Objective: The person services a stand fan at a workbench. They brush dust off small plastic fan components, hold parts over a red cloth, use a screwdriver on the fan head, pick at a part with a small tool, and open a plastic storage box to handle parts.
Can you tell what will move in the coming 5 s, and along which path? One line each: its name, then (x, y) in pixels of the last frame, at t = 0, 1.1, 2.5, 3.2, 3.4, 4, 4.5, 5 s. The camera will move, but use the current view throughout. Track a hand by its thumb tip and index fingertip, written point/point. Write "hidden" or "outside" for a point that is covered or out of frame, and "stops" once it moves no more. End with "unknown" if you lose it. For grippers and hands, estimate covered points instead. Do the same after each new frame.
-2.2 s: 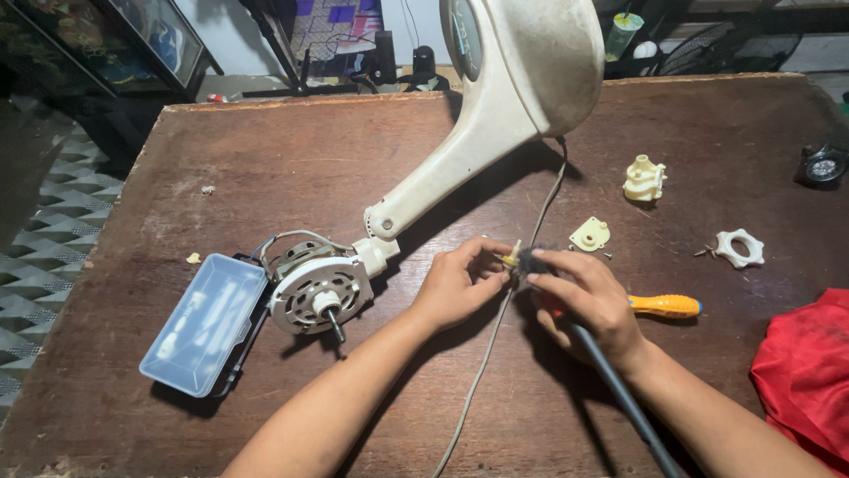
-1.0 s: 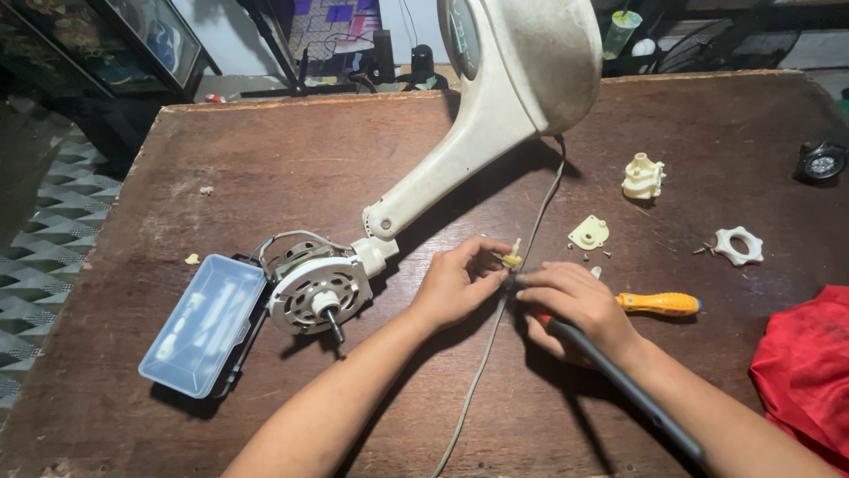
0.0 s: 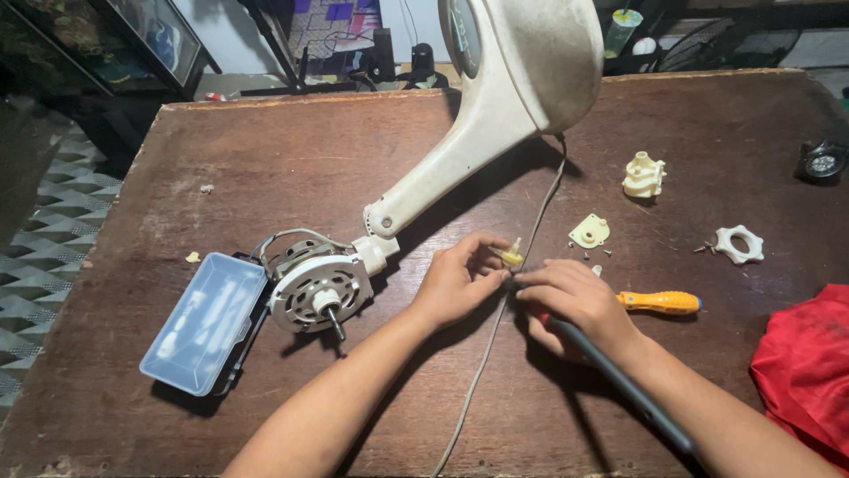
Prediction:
right hand: (532, 318)/(525, 293) (537, 304)/(537, 278) (538, 313)/(531, 286) (538, 313)/(533, 291) (543, 300)/(545, 273) (540, 306)/(541, 279) (533, 316)/(531, 292) (536, 310)/(530, 286)

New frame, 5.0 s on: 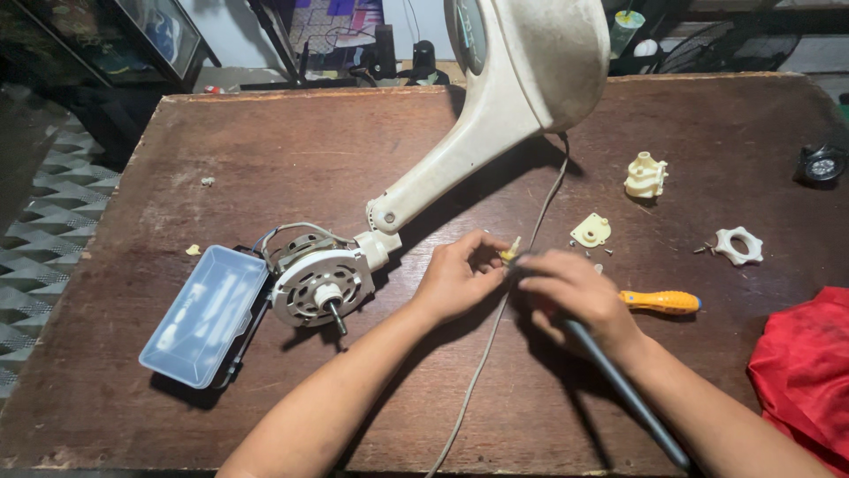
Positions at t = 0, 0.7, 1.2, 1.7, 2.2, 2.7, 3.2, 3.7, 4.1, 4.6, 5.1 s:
long black-handled brush: (597, 357) (608, 357) (597, 360) (616, 356) (600, 358) (601, 358) (596, 358) (605, 359) stops
left hand: (505, 271)/(505, 247) (506, 273)/(503, 252) (504, 272)/(502, 252) (507, 273)/(501, 251) (505, 273)/(504, 250) (505, 271)/(506, 247) (502, 270)/(507, 245) (503, 268)/(508, 243) (502, 265)/(492, 238) (502, 265)/(486, 251) (502, 267)/(487, 255)
right hand: (536, 308)/(530, 284) (543, 300)/(543, 272) (534, 313)/(530, 288) (552, 293)/(554, 273) (539, 304)/(536, 278) (536, 307)/(533, 283) (537, 310)/(532, 284) (539, 300)/(541, 272) (536, 304)/(534, 279) (536, 306)/(532, 282) (539, 301)/(539, 273)

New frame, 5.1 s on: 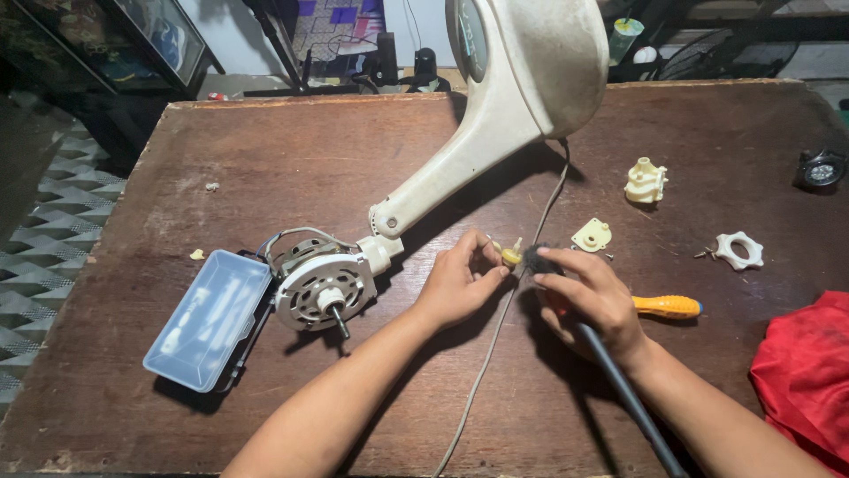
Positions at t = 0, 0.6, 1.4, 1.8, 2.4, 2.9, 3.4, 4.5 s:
right hand: (541, 305)/(541, 278) (541, 304)/(542, 279) (540, 309)/(536, 287) (545, 302)/(543, 274) (543, 298)/(546, 269) (534, 314)/(527, 291) (542, 304)/(541, 277) (541, 306)/(538, 281)

